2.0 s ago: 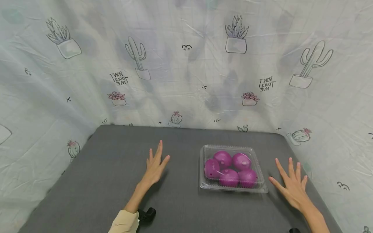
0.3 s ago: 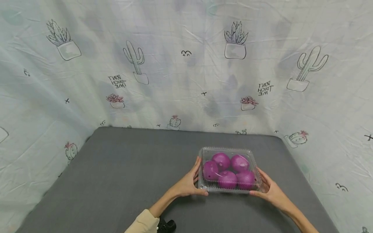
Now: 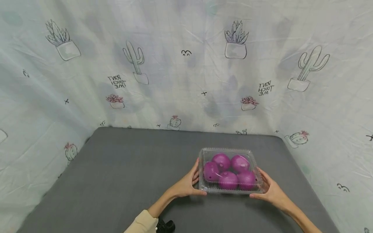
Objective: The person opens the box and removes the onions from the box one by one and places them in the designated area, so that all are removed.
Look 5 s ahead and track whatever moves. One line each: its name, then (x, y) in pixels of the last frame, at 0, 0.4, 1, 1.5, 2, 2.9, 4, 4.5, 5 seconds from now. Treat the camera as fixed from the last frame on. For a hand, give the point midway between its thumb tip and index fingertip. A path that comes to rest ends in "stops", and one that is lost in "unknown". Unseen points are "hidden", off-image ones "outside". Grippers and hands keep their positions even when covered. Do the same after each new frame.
right hand: (253, 182) (254, 181) (253, 182) (254, 184) (254, 186) (260, 189) (262, 190) (262, 189) (262, 184)

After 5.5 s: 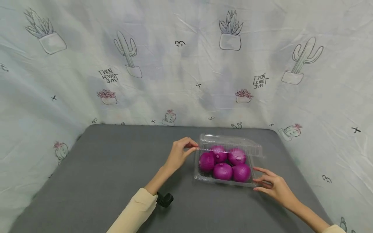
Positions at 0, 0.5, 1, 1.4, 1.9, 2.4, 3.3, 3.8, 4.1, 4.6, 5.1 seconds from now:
purple onion: (207, 162) (207, 162) (207, 162) (207, 162) (207, 162) (207, 162) (216, 177) (217, 165) (210, 160) (190, 158) (182, 162)
left hand: (196, 148) (197, 125) (203, 125) (203, 132) (200, 132) (206, 155) (221, 187) (224, 168) (218, 163) (202, 159) (192, 170)
right hand: (254, 190) (259, 201) unknown

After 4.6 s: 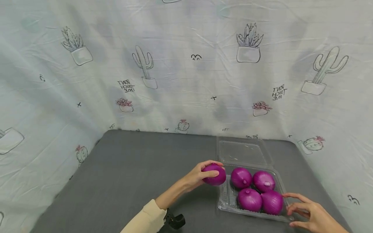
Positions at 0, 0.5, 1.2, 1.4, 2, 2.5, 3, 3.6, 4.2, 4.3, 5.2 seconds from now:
purple onion: (214, 175) (204, 179) (202, 146) (201, 146) (200, 148) (201, 147) (201, 148) (199, 147) (199, 143) stops
left hand: (220, 172) (210, 184) (206, 149) (205, 148) (203, 148) (203, 147) (200, 147) (197, 147) (188, 135) (190, 136) (230, 169)
right hand: (290, 223) (289, 223) (288, 221) (288, 219) (289, 220) (288, 220) (289, 222) (288, 223) (279, 220) (279, 220) (282, 222)

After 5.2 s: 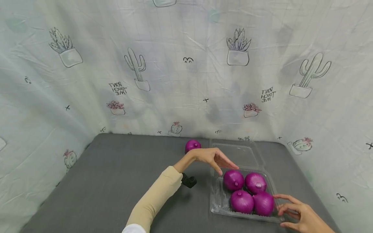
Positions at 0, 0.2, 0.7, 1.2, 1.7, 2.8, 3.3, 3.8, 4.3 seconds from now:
purple onion: (234, 180) (234, 180) (231, 182) (233, 180) (230, 176) (200, 205) (195, 200) (193, 183) (195, 171)
left hand: (227, 173) (236, 176) (233, 187) (233, 186) (237, 184) (204, 216) (197, 211) (196, 193) (198, 179)
right hand: (281, 223) (280, 223) (280, 223) (280, 222) (280, 223) (288, 221) stops

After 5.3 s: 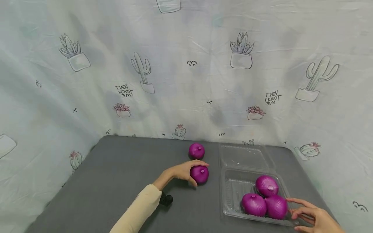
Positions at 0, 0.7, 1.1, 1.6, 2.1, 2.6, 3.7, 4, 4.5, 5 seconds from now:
purple onion: (254, 205) (254, 205) (254, 205) (254, 205) (254, 205) (254, 205) (256, 202) (254, 198) (251, 194) (252, 194)
left hand: (201, 178) (200, 176) (196, 169) (208, 177) (230, 183) (247, 193) (263, 206) (263, 202) (260, 199) (262, 197)

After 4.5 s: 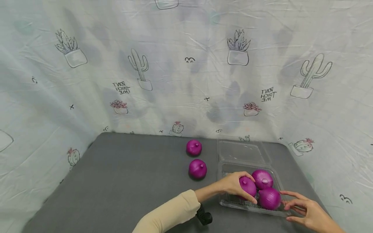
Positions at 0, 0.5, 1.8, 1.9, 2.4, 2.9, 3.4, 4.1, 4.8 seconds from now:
purple onion: (247, 188) (248, 188) (204, 179) (201, 178) (184, 180) (177, 163) (174, 150) (175, 146) (174, 144)
left hand: (255, 193) (257, 191) (213, 184) (209, 181) (190, 184) (181, 167) (177, 153) (177, 147) (175, 143)

